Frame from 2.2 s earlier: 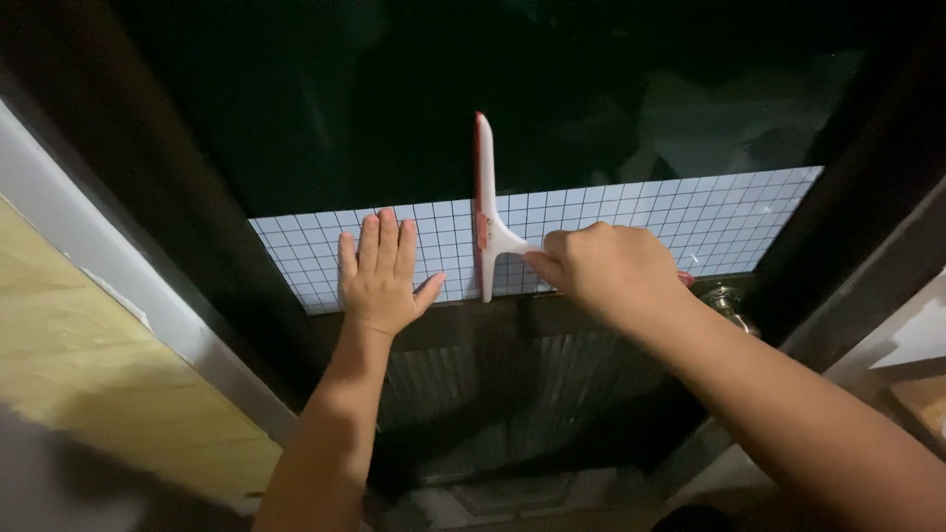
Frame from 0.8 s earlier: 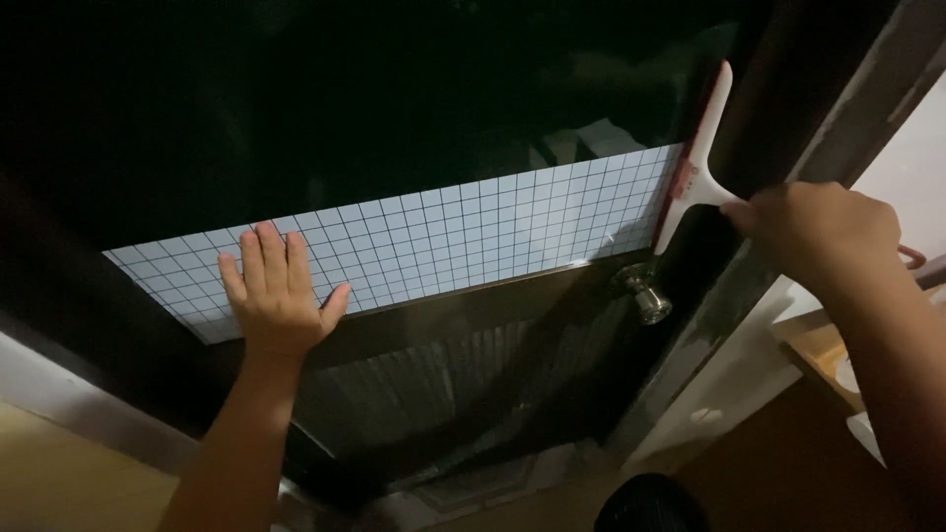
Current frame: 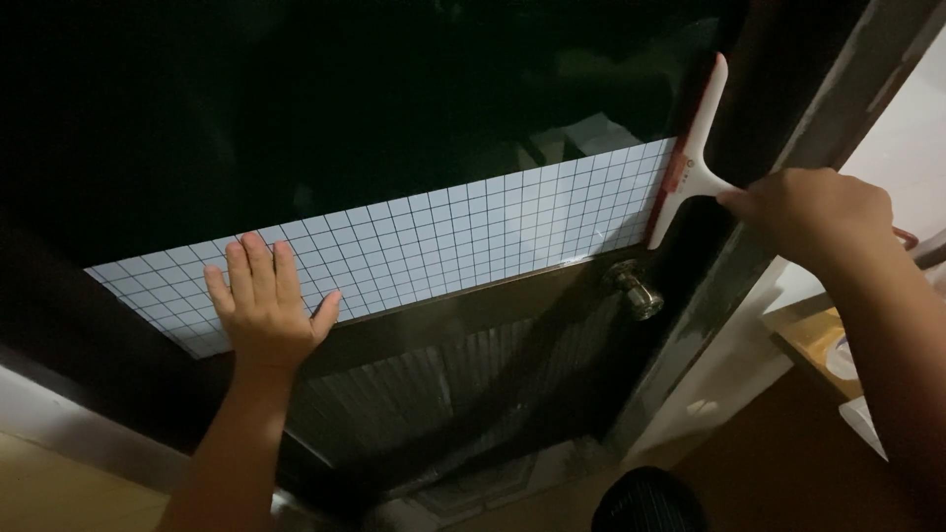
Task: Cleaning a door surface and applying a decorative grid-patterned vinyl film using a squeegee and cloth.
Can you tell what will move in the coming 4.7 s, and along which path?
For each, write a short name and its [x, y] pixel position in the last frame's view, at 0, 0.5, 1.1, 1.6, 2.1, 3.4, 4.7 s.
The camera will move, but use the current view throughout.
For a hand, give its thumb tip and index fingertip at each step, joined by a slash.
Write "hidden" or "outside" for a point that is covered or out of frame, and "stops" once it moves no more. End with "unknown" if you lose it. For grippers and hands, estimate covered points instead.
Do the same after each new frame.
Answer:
white and red squeegee: [698, 177] [701, 176] [703, 175] [707, 173] [705, 149] [720, 146] [716, 151]
right hand: [721, 190]/[759, 211] [760, 209]/[743, 206] [754, 212]/[747, 196] [754, 204]/[742, 193] [722, 160]/[785, 193] [734, 150]/[804, 186] [719, 153]/[777, 201]

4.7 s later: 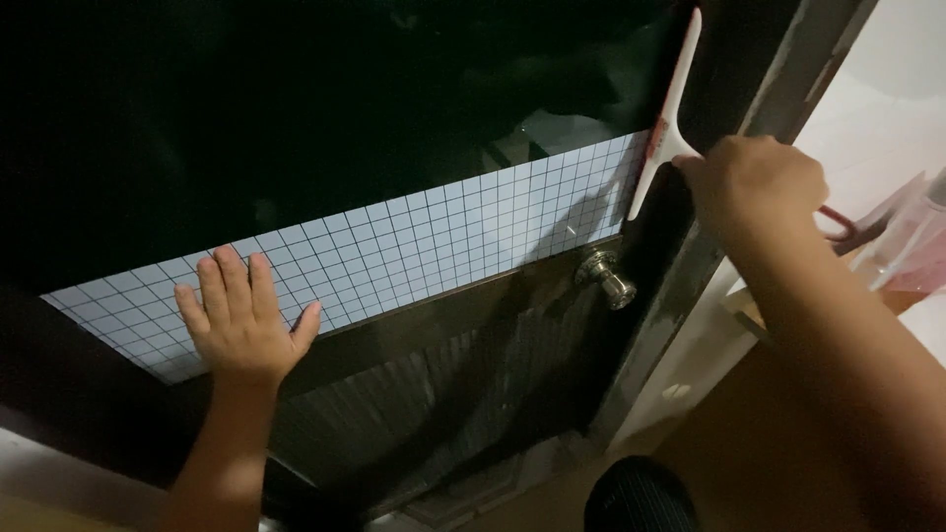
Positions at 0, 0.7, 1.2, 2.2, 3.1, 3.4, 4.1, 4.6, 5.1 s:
white and red squeegee: [674, 145] [683, 235] [677, 314] [721, 339] outside outside [929, 410] stops
left hand: [317, 300]/[253, 252] [305, 306]/[252, 252] [534, 266]/[556, 216] [606, 188]/[655, 127] [621, 295]/[630, 254] [573, 287]/[581, 250] [544, 264]/[568, 233] [585, 239]/[595, 211] [599, 213]/[629, 179]
right hand: [676, 146]/[731, 188] [692, 251]/[706, 290] [644, 344]/[660, 373] [681, 374]/[713, 406] outside [935, 386]/outside [579, 232]/[626, 185] [574, 239]/[608, 220] [578, 237]/[591, 253]

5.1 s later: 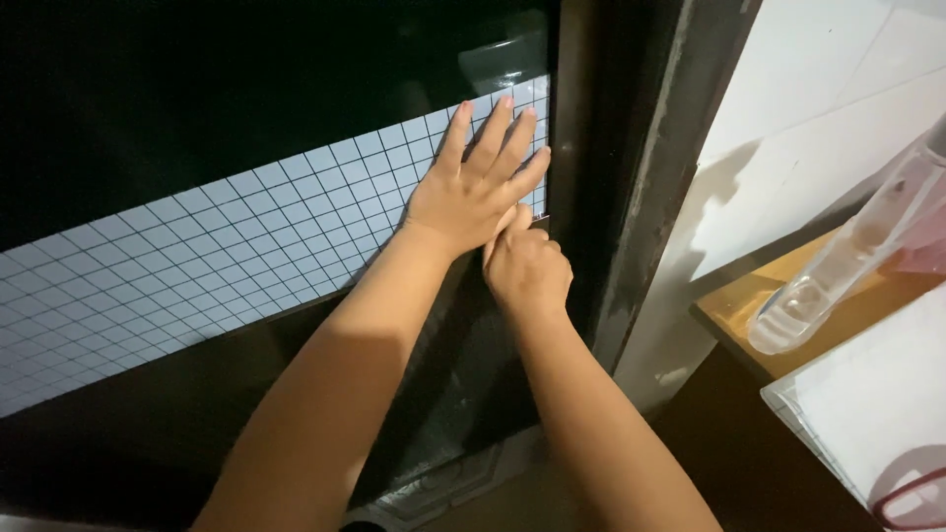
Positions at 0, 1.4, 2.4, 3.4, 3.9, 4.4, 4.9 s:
left hand: [519, 189]/[548, 144] [496, 160]/[539, 87] [496, 169]/[545, 86] [504, 167]/[547, 78] [501, 168]/[548, 82] [503, 167]/[548, 79] [497, 159]/[547, 91]
right hand: [501, 219]/[520, 238] [482, 235]/[514, 250] stops

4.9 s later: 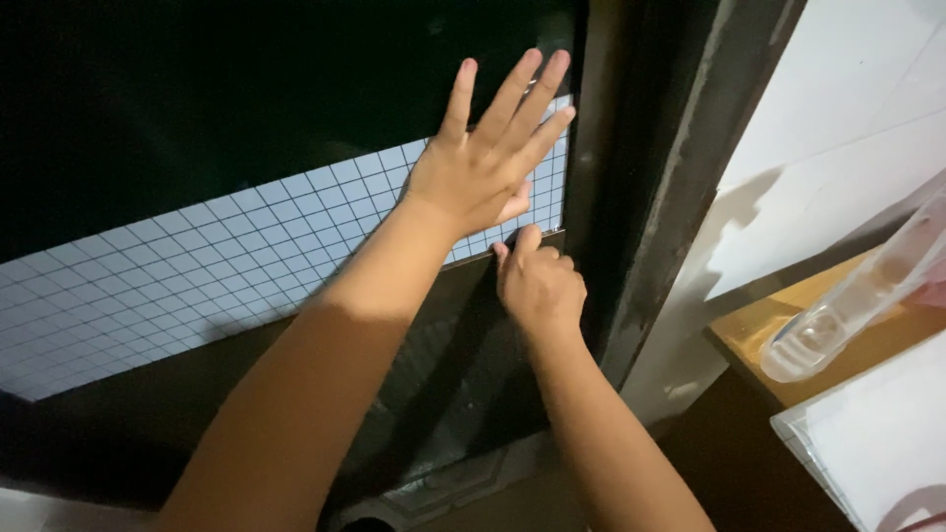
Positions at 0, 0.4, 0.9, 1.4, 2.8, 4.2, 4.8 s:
brown cloth: hidden hidden hidden hidden outside [862, 213] [552, 104]
left hand: [519, 171]/[572, 107] [522, 175]/[573, 95] [527, 170]/[571, 107] [519, 155]/[562, 101] [485, 311]/[501, 271] [432, 231]/[456, 191] [437, 231]/[443, 209]
right hand: [499, 244]/[533, 259] [498, 243]/[532, 258] [498, 245]/[533, 257] [498, 244]/[533, 256] outside outside [494, 139]/[556, 102]

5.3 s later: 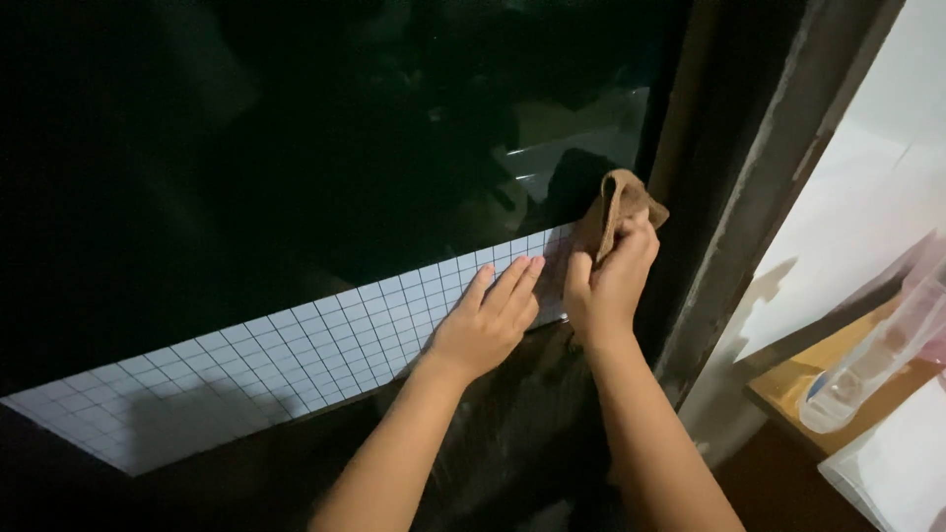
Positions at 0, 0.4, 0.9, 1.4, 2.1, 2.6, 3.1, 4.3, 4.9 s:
brown cloth: [618, 214] [612, 265] [407, 307] [273, 380] [326, 338] [333, 352] [267, 337] [85, 391] [117, 402]
left hand: [528, 306]/[535, 281] [532, 328]/[559, 300] [406, 452]/[405, 418] [294, 411]/[253, 361] [370, 341]/[368, 305] [361, 352]/[377, 327] [325, 313]/[286, 319] [107, 388]/[4, 385] [141, 404]/[54, 400]
right hand: [588, 252]/[611, 230] [590, 301]/[608, 287] [355, 359]/[371, 325] [365, 401]/[363, 390] [423, 391]/[428, 363] [418, 400]/[429, 374] [417, 399]/[428, 371] [430, 395]/[442, 363] [430, 400]/[444, 360]

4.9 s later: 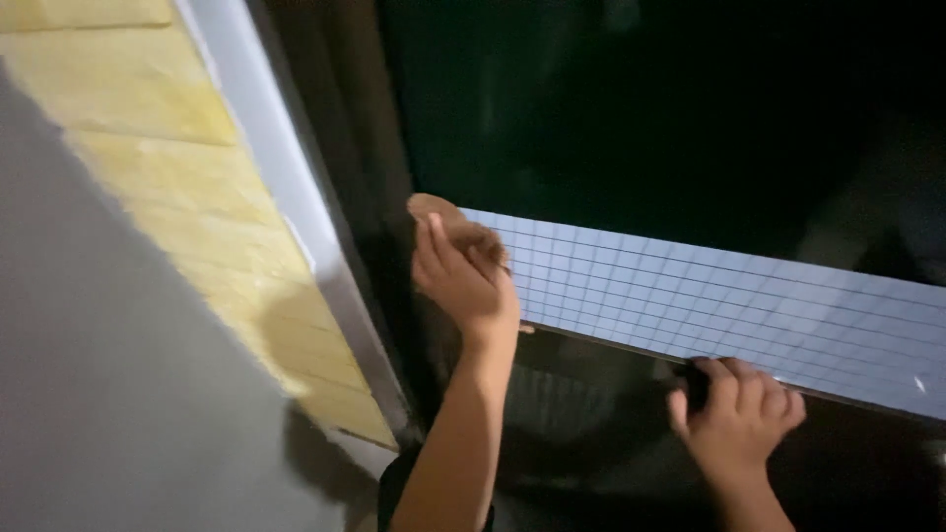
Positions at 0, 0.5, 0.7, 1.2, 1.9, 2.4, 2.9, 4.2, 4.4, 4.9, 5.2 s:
brown cloth: [458, 239] [647, 375] [696, 436] outside [649, 340] [915, 397] outside [569, 315] [529, 297] [545, 300] [682, 341]
left hand: [472, 250]/[433, 217] [631, 375]/[618, 327] [648, 383]/[664, 361] [655, 365]/[654, 328] [566, 301]/[524, 245] [551, 304]/[532, 262] [524, 310]/[493, 265] [513, 354]/[472, 289] [518, 363]/[471, 291] [515, 384]/[472, 293] [509, 387]/[474, 296]
right hand: [681, 389]/[714, 360] [724, 431]/[752, 366] [795, 459]/[754, 399] outside [601, 382]/[571, 338] [845, 441]/[853, 380] [892, 399]/[902, 364] [540, 309]/[528, 302] [499, 291]/[489, 279] [517, 320]/[511, 309] [651, 347]/[630, 330]

